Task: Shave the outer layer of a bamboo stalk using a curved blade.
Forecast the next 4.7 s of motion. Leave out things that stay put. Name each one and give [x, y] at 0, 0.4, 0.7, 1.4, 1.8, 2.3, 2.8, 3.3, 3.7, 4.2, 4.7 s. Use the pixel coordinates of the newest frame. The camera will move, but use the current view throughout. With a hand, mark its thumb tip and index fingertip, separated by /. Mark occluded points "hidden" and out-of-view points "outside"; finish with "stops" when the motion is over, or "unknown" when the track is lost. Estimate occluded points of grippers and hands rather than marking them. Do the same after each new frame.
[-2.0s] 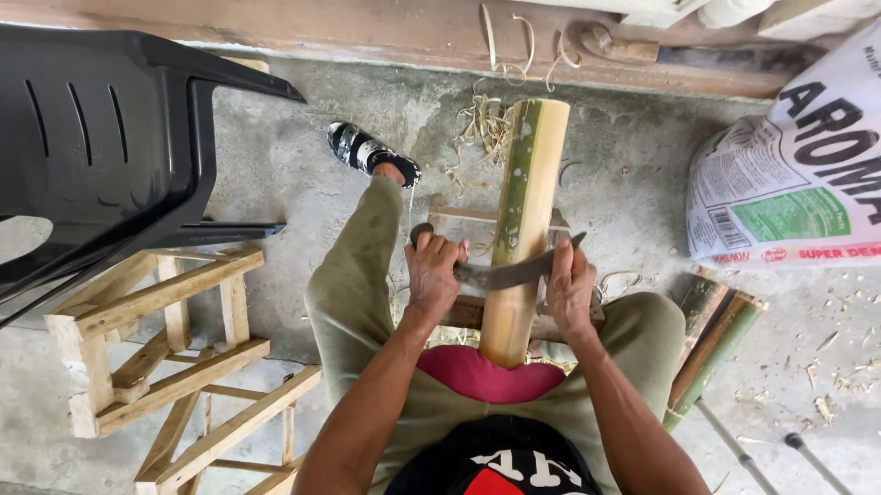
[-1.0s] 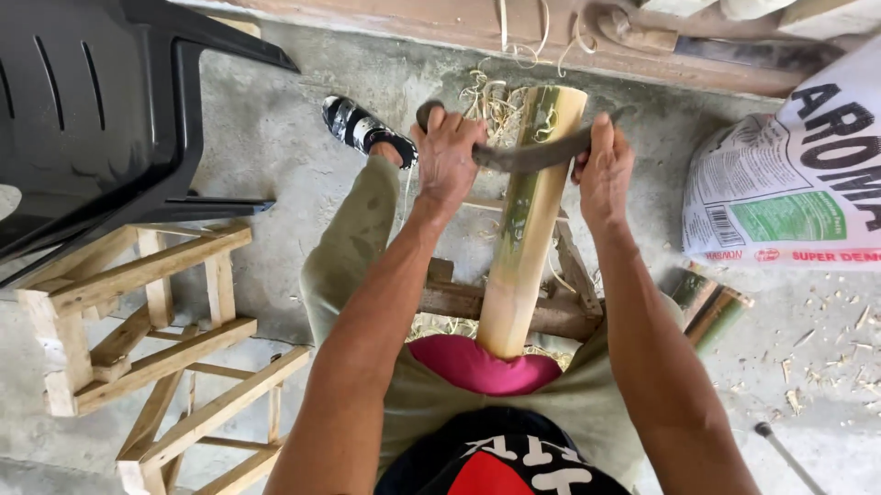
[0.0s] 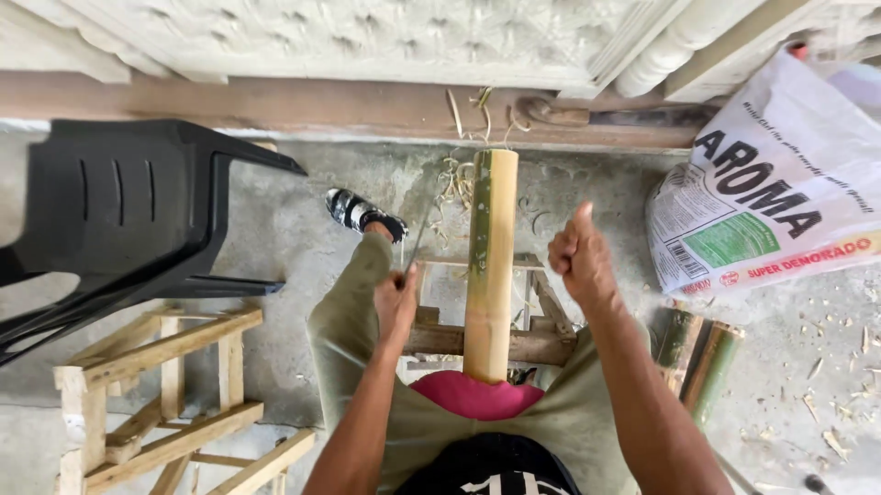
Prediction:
curved blade knife: [417, 239] [475, 258] [477, 190] [422, 239] [437, 259] [442, 243] [480, 308] [483, 324] [479, 308] [477, 293] [478, 246]
partly shaved bamboo stalk: [491, 264] [491, 264] [491, 264] [492, 268] [488, 285] [488, 266] stops
left hand: [413, 270]/[408, 288] [455, 242]/[442, 252] [453, 172]/[454, 174] [451, 264]/[461, 278] [461, 282]/[473, 288] [450, 277]/[452, 287] [457, 307]/[453, 303] [470, 317]/[454, 324] [453, 303]/[457, 300] [450, 261]/[450, 270] [452, 223]/[451, 229]
right hand: [592, 209]/[582, 247] [549, 231]/[530, 249] [544, 161]/[531, 180] [469, 281]/[509, 270] [462, 281]/[507, 273] [473, 287]/[493, 269] [577, 286]/[557, 305] [550, 284]/[540, 306] [544, 278]/[531, 305] [544, 259]/[528, 282] [548, 214]/[530, 234]

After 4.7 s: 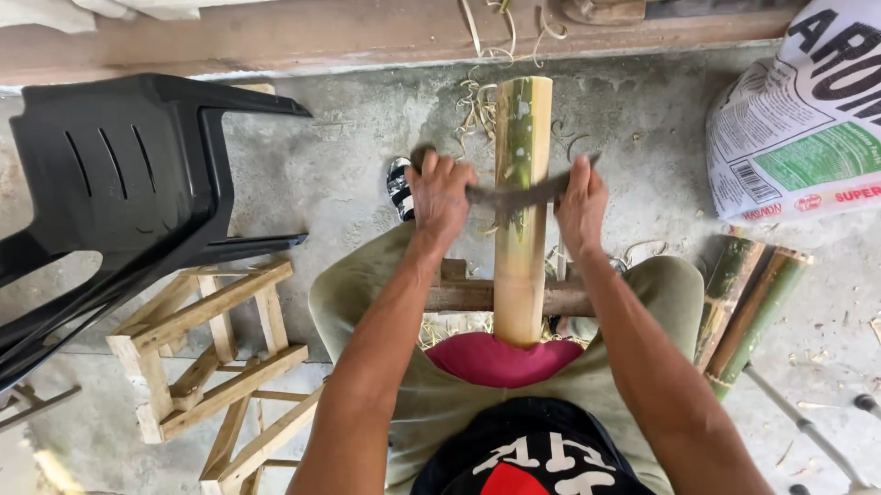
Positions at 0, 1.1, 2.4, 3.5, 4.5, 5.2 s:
curved blade knife: [502, 199] [502, 253] [502, 211] [496, 256] [503, 120] [492, 190]
left hand: [470, 174]/[470, 182] [468, 223]/[471, 231] [472, 178]/[469, 189] [469, 221]/[462, 238] [475, 115]/[472, 113] [461, 159]/[454, 178]
right hand: [585, 155]/[563, 180] [584, 212]/[568, 242] [588, 178]/[570, 205] [576, 212]/[562, 243] [594, 48]/[581, 75] [571, 136]/[556, 167]

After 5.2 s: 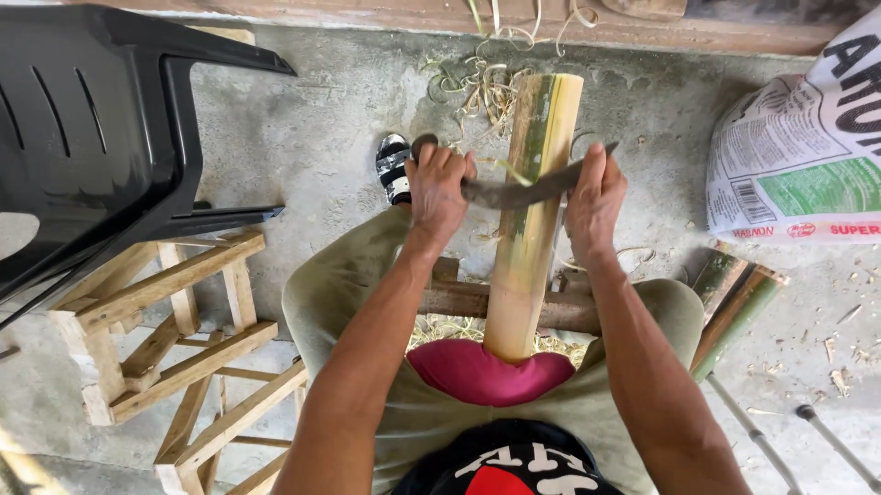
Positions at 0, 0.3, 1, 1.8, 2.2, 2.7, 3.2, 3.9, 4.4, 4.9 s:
curved blade knife: [507, 195] [518, 80] [503, 269] [520, 75] [503, 284] [512, 165] [522, 73] [519, 123] [468, 107] [500, 140]
left hand: [476, 157]/[464, 176] [479, 69]/[479, 81] [473, 231]/[463, 245] [487, 57]/[482, 64] [475, 243]/[466, 254] [485, 130]/[475, 144] [480, 49]/[481, 62] [489, 87]/[481, 99] [476, 143]/[477, 168] [500, 156]/[506, 177]
right hand: [604, 147]/[580, 178] [631, 20]/[607, 51] [590, 233]/[567, 259] [633, 13]/[610, 43] [591, 256]/[568, 278] [620, 124]/[594, 152] [622, 24]/[600, 50] [625, 91]/[597, 116] [497, 245]/[556, 219] [516, 260]/[532, 207]

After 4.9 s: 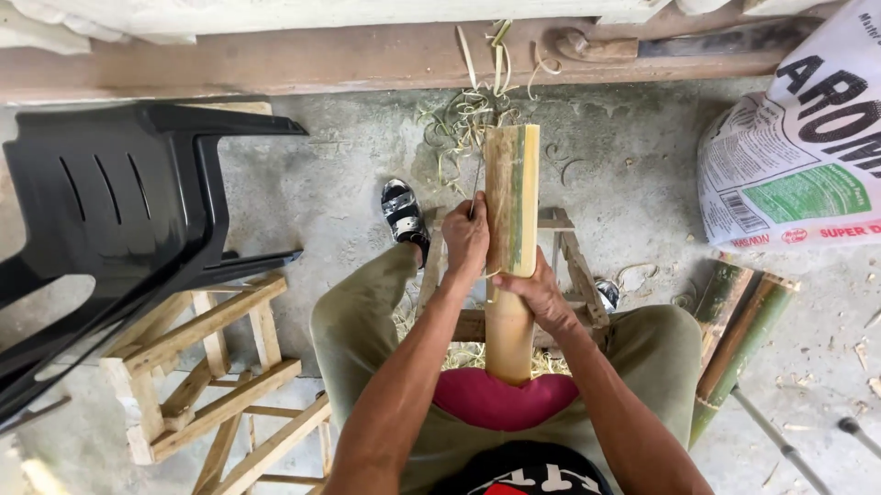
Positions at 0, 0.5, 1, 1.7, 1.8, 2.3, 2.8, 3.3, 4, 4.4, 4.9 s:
curved blade knife: [476, 183] [489, 317] [489, 312] [489, 237] [492, 274] [488, 249] [485, 159] [491, 291] [479, 130] [490, 307] [488, 210]
left hand: [477, 197]/[485, 214] [464, 297]/[447, 312] [462, 275]/[451, 290] [457, 214]/[451, 223] [456, 251]/[458, 251] [459, 213]/[450, 226] [456, 142]/[449, 148] [466, 260]/[454, 267] [450, 109]/[443, 121] [465, 281]/[455, 281] [461, 186]/[447, 188]
right hand: [496, 288]/[511, 239] [584, 279]/[555, 295] [563, 268]/[548, 295] [570, 205]/[550, 227] [568, 246]/[541, 258] [567, 224]/[542, 242] [568, 111]/[552, 132] [568, 267]/[548, 289] [561, 101]/[546, 122] [566, 281]/[543, 299] [569, 179]/[544, 201]

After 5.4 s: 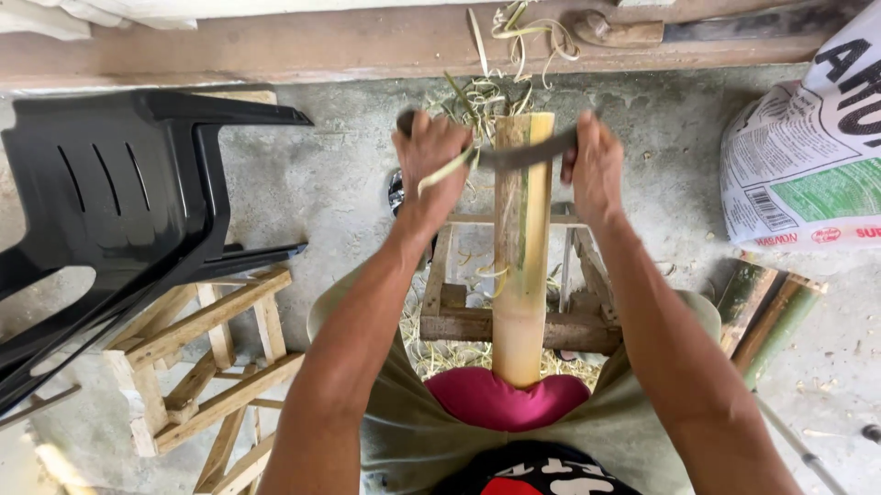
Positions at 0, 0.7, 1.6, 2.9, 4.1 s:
curved blade knife: [498, 159] [497, 233] [498, 312] stops
left hand: [470, 142]/[465, 143] [466, 200]/[455, 216] [465, 279]/[451, 292] [461, 278]/[450, 295] [458, 282]/[449, 294]
right hand: [588, 114]/[568, 138] [581, 183]/[562, 213] [566, 274]/[562, 299] [564, 273]/[562, 299] [556, 275]/[554, 293]

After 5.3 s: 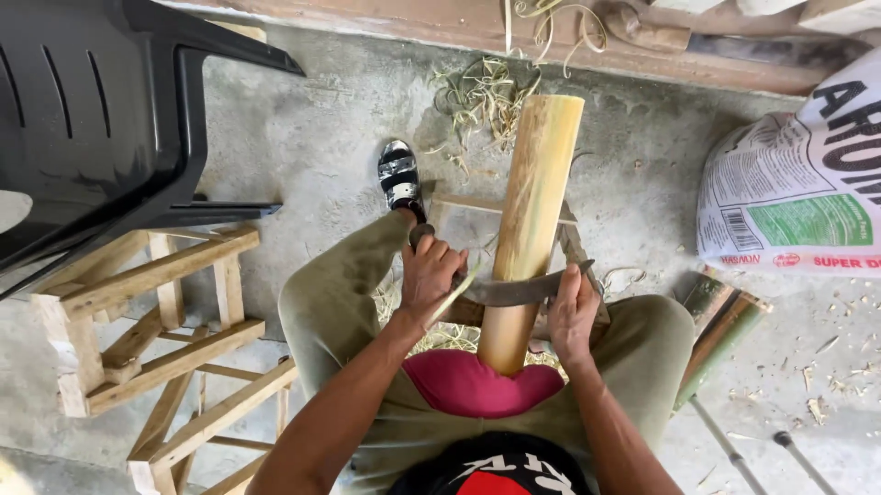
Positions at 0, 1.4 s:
curved blade knife: [498, 294] [431, 260]
partly shaved bamboo stalk: [530, 234] [530, 263]
left hand: [468, 258]/[457, 269] [426, 324]/[400, 319]
right hand: [576, 264]/[561, 288] [526, 256]/[529, 253]

